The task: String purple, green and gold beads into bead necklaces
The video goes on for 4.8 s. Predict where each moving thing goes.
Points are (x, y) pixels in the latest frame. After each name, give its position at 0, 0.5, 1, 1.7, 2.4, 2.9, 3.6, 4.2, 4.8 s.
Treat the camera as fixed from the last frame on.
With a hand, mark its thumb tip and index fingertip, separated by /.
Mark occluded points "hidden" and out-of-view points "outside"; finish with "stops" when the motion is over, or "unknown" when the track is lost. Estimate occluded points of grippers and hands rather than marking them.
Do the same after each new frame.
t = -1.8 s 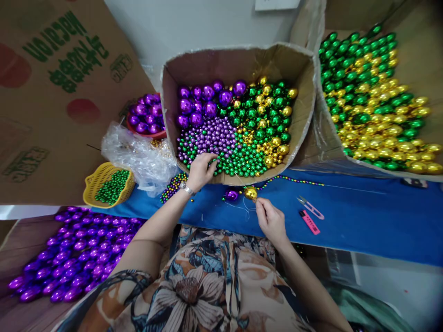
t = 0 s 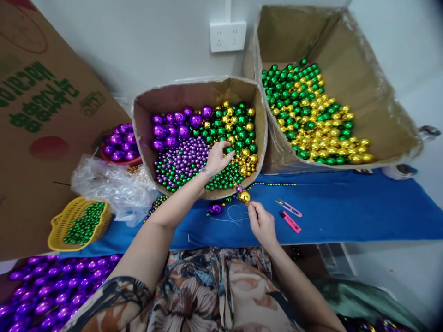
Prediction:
long beading needle: (237, 187) (227, 190) (227, 193) (228, 200) (230, 201) (229, 201) (230, 203) (240, 195) (230, 196)
large gold bead: (245, 197) (237, 200) (234, 199) (233, 205) (235, 205) (234, 206) (234, 207) (246, 204) (238, 206)
small purple bead: (239, 190) (230, 193) (228, 193) (227, 199) (229, 200) (228, 201) (228, 201) (241, 197) (233, 200)
large green bead: (229, 150) (213, 178) (212, 186) (216, 191) (218, 192) (218, 192) (220, 194) (236, 188) (226, 193)
left hand: (232, 153)/(231, 147) (216, 180)/(215, 171) (220, 188)/(220, 181) (220, 194)/(215, 182) (221, 198)/(216, 183) (220, 196)/(217, 183) (221, 198)/(218, 186) (237, 189)/(242, 188) (214, 177)/(216, 174)
right hand: (250, 208)/(246, 207) (244, 210)/(240, 209) (241, 209)/(239, 207) (241, 213)/(238, 211) (243, 213)/(238, 211) (243, 214)/(238, 211) (240, 216)/(237, 212) (250, 212)/(253, 204) (245, 214)/(246, 206)

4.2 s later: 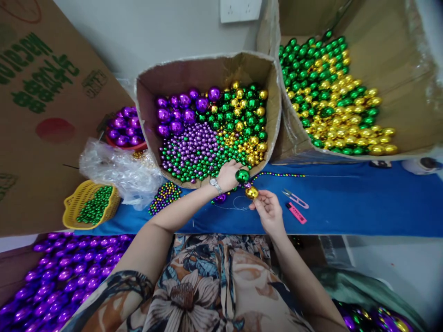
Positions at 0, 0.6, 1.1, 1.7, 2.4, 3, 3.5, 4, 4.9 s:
long beading needle: (246, 184) (236, 185) (236, 185) (236, 186) (246, 187) (334, 174) (273, 183) (240, 188) (223, 182)
large gold bead: (253, 193) (244, 195) (245, 196) (246, 196) (200, 202) stops
small purple bead: (248, 185) (239, 188) (239, 189) (240, 190) hidden hidden hidden (206, 215) (206, 215)
large green bead: (242, 176) (232, 181) (231, 182) (232, 183) (241, 196) hidden hidden (213, 221) (213, 221)
small gold bead: hidden (221, 165) (221, 168) (221, 169) hidden hidden hidden (226, 217) (226, 217)
left hand: (243, 178)/(248, 177) (220, 164)/(222, 161) (221, 167)/(222, 164) (221, 169)/(222, 165) (244, 184)/(245, 182) (249, 216)/(248, 216) (228, 213)/(231, 204) (187, 130)/(179, 119) (203, 165)/(198, 155)
right hand: (256, 201)/(259, 193) (251, 202)/(252, 195) (252, 203)/(253, 197) (253, 203)/(253, 196) (250, 200)/(244, 193) (320, 187)/(313, 189) (350, 183)/(338, 182) (245, 196)/(240, 190) (235, 199)/(229, 194)

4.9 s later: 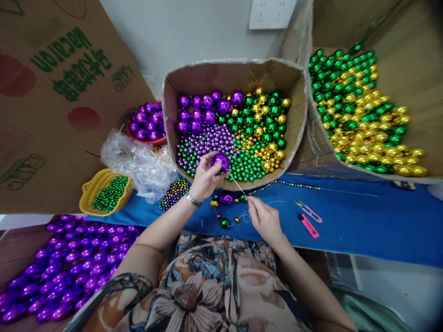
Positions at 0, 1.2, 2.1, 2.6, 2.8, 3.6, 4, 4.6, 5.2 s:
long beading needle: (238, 185) (243, 201) (246, 190) (242, 185) (240, 186) (240, 188) (238, 187) (249, 199) (266, 190)
large purple bead: (220, 164) (231, 189) (251, 196) (250, 195) (247, 195) (246, 196) (245, 196) (249, 205) (261, 205)
left hand: (223, 166)/(218, 156) (234, 193)/(229, 178) (232, 178)/(234, 178) (232, 171)/(235, 169) (231, 171)/(234, 171) (231, 173)/(231, 174) (231, 175)/(227, 175) (247, 197)/(246, 195) (269, 171)/(274, 166)
right hand: (249, 203)/(244, 198) (251, 210)/(245, 205) (258, 209)/(254, 207) (259, 210)/(254, 206) (257, 209)/(252, 205) (257, 211)/(251, 206) (256, 211)/(250, 206) (258, 212)/(255, 207) (267, 204)/(261, 198)

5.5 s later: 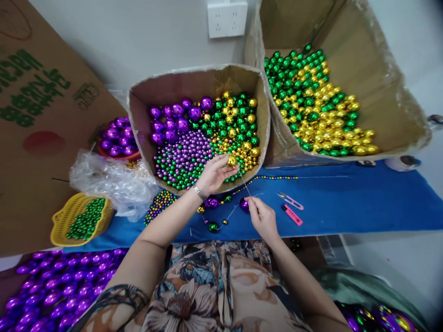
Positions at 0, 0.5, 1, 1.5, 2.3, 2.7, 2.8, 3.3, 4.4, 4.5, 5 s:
long beading needle: (246, 186) (235, 188) (235, 194) (232, 196) (230, 197) (230, 197) (230, 197) (229, 199) (226, 194) (223, 193) (220, 193)
large gold bead: (232, 161) (222, 169) (223, 181) (219, 186) (217, 187) (216, 187) (216, 187) (214, 189) (232, 199) (230, 199) (228, 201)
left hand: (231, 157)/(233, 156) (221, 168)/(223, 164) (222, 182)/(223, 175) (220, 190)/(218, 179) (217, 189)/(216, 180) (216, 190)/(216, 180) (216, 191)/(217, 180) (215, 193)/(216, 180) (198, 180)/(201, 179) (201, 178)/(203, 175) (206, 181)/(207, 177)
right hand: (250, 202)/(244, 199) (245, 204)/(239, 201) (242, 206)/(236, 202) (240, 207)/(234, 203) (238, 208)/(233, 204) (238, 209)/(232, 205) (238, 208)/(233, 204) (237, 209)/(230, 207) stops

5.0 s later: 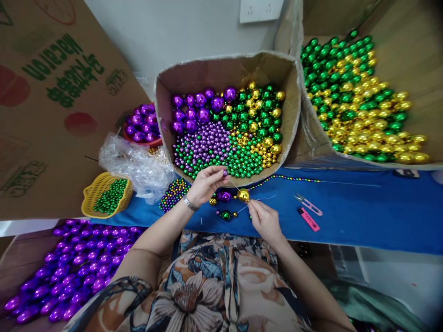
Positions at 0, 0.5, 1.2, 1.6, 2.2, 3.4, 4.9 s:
long beading needle: (236, 186) (248, 180) (262, 181) (261, 180) (248, 180) (244, 184) (248, 192)
large gold bead: (244, 196) (255, 192) (267, 191) (266, 190) (256, 191) (251, 191) (249, 198)
small purple bead: (225, 172) (250, 184) (263, 184) (263, 183) (251, 183) (244, 184) (247, 191)
large green bead: hidden hidden hidden hidden (242, 159) (233, 172) (244, 181)
left hand: (225, 172)/(225, 169) (242, 160)/(244, 157) (262, 137)/(268, 132) (263, 138)/(270, 130) (242, 154)/(242, 151) (241, 173)/(237, 165) (241, 179)/(242, 169)
right hand: (250, 206)/(245, 203) (259, 202)/(253, 200) (271, 202)/(264, 204) (270, 201)/(264, 202) (260, 202)/(255, 200) (258, 203)/(253, 197) (255, 207)/(257, 191)

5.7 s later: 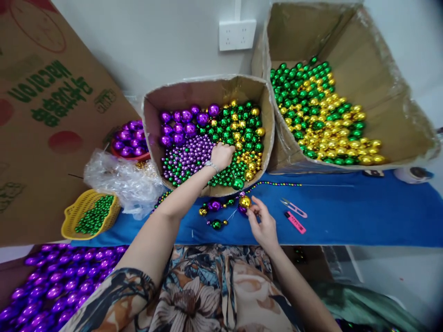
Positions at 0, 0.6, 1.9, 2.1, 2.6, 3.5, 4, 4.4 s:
long beading needle: (242, 192) (236, 191) (265, 195) (271, 190) (285, 178) (360, 187) (260, 191) (242, 194)
large gold bead: (245, 202) (242, 204) (232, 215) stops
small purple bead: (242, 194) (238, 196) hidden hidden hidden (242, 216) stops
large green bead: (239, 184) (233, 186) (259, 203) (257, 205) (267, 209) (250, 215) stops
small gold bead: hidden (224, 172) (255, 201) (262, 207) (262, 207) (262, 207) (262, 207) hidden
left hand: (232, 155)/(235, 155) (224, 170)/(225, 167) (266, 194)/(263, 193) (273, 189)/(269, 188) (265, 209)/(267, 193) (224, 221)/(230, 213) (184, 144)/(178, 129) (204, 164)/(205, 157)
right hand: (251, 212)/(252, 198) (249, 214)/(249, 200) (270, 209)/(267, 196) (272, 203)/(269, 192) (277, 200)/(270, 198) (334, 200)/(331, 190) (261, 207)/(256, 197) (248, 210)/(242, 203)

